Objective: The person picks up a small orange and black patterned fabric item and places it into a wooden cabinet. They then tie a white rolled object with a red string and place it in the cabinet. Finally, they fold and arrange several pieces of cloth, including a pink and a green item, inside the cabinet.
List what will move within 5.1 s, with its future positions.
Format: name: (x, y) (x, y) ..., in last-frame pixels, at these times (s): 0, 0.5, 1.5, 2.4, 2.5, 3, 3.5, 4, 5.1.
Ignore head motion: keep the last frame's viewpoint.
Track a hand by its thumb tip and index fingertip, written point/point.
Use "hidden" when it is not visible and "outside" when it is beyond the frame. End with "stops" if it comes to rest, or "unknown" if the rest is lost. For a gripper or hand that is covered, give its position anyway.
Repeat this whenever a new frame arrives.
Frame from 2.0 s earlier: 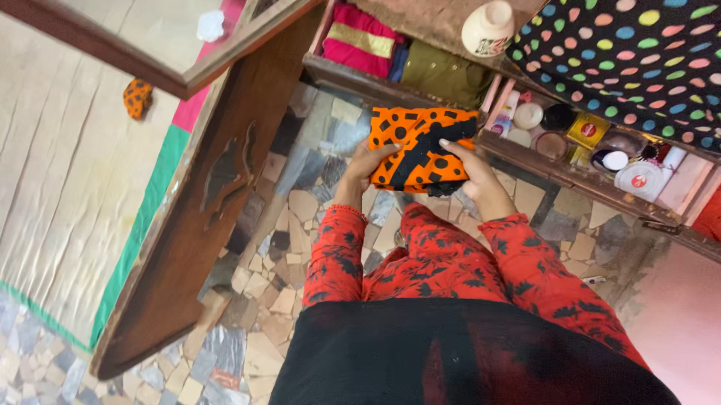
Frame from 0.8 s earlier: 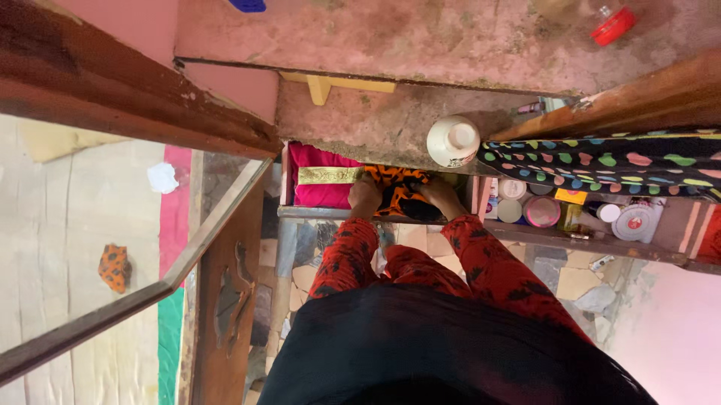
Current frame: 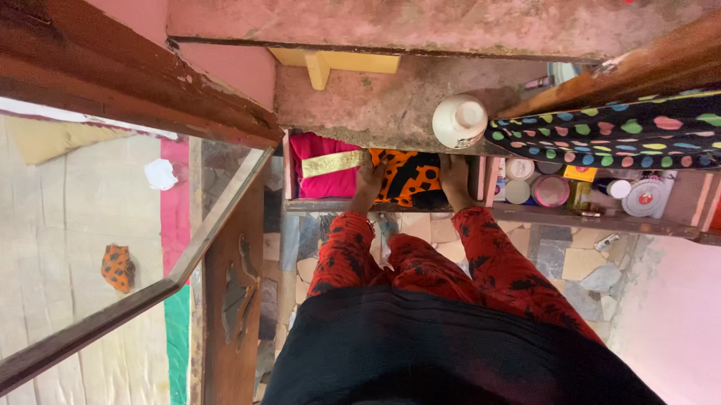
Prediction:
pink folded cloth with gold band: (329, 165) (329, 165) (329, 165) (329, 165) (329, 165) (316, 171) (321, 177) (320, 179) (314, 177)
left hand: (383, 160)/(378, 149) (391, 164)/(382, 147) (407, 185)/(397, 149) (362, 192)/(354, 174) (336, 194)/(322, 178) (328, 186)/(295, 153) (293, 167)/(272, 148) (305, 181)/(289, 150) (302, 179)/(288, 141)
right hand: (443, 151)/(445, 146) (446, 150)/(447, 144) (430, 182)/(424, 155) (407, 196)/(410, 174) (392, 203)/(395, 181) (336, 189)/(336, 163) (344, 164)/(357, 161) (348, 156)/(368, 148) (347, 164)/(356, 148)

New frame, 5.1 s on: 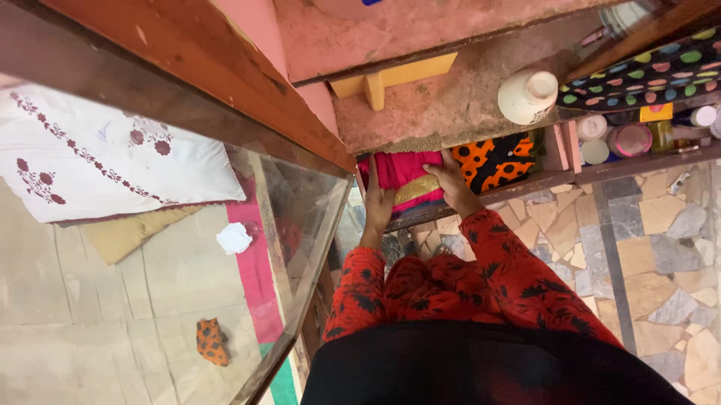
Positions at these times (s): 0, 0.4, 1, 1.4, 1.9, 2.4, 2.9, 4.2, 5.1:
left hand: (391, 191)/(372, 157) (395, 198)/(357, 168) (405, 195)/(389, 165) (396, 190)/(389, 164) (470, 214)/(475, 195) (446, 207)/(460, 193) (447, 207)/(461, 194) (452, 205)/(462, 189) (497, 197)/(500, 164)
right hand: (426, 165)/(428, 149) (424, 174)/(444, 147) (412, 195)/(405, 163) (412, 194)/(406, 166) (502, 184)/(499, 181) (490, 210)/(487, 195) (493, 207)/(490, 192) (517, 168)/(527, 155) (507, 177)/(517, 148)

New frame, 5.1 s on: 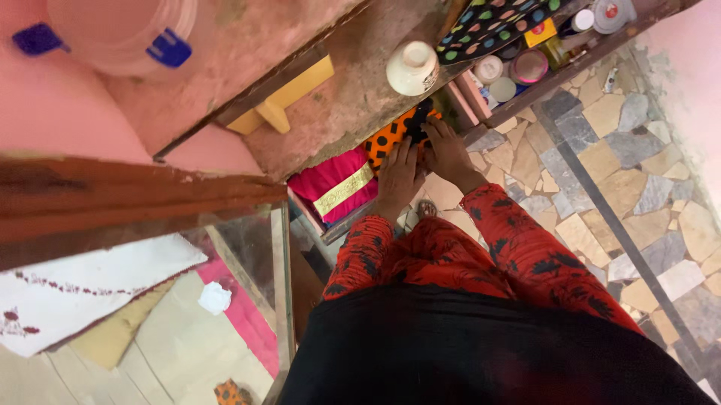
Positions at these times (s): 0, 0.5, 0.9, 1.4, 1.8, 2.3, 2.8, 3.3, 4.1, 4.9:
orange and black patterned folded cloth: (401, 135) (407, 135) (407, 137) (404, 136) (396, 144) (410, 139) (427, 130) stops
left hand: (424, 175)/(414, 144) (435, 146)/(424, 119) (435, 139)/(428, 106) (443, 123)/(454, 89) (438, 128)/(440, 103) (451, 127)/(454, 96) (485, 108)/(456, 89) (584, 87)/(552, 56) (654, 94)/(605, 72) (681, 71)/(640, 57)
right hand: (426, 152)/(423, 123) (435, 135)/(453, 96) (441, 129)/(448, 104) (436, 126)/(448, 107) (435, 132)/(441, 111) (455, 121)/(461, 88) (491, 105)/(499, 69) (592, 81)/(615, 45) (683, 84)/(720, 44) (706, 54)/outside

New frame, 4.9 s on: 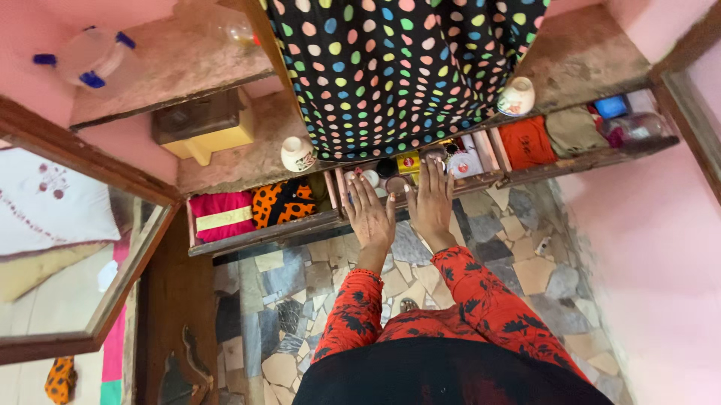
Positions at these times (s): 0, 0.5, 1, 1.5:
left hand: (392, 195)/(359, 177) (392, 191)/(360, 175) (401, 191)/(371, 174) (366, 207)/(334, 198)
right hand: (407, 189)/(424, 162) (407, 184)/(423, 159) (404, 187)/(418, 161) (366, 203)/(373, 177)

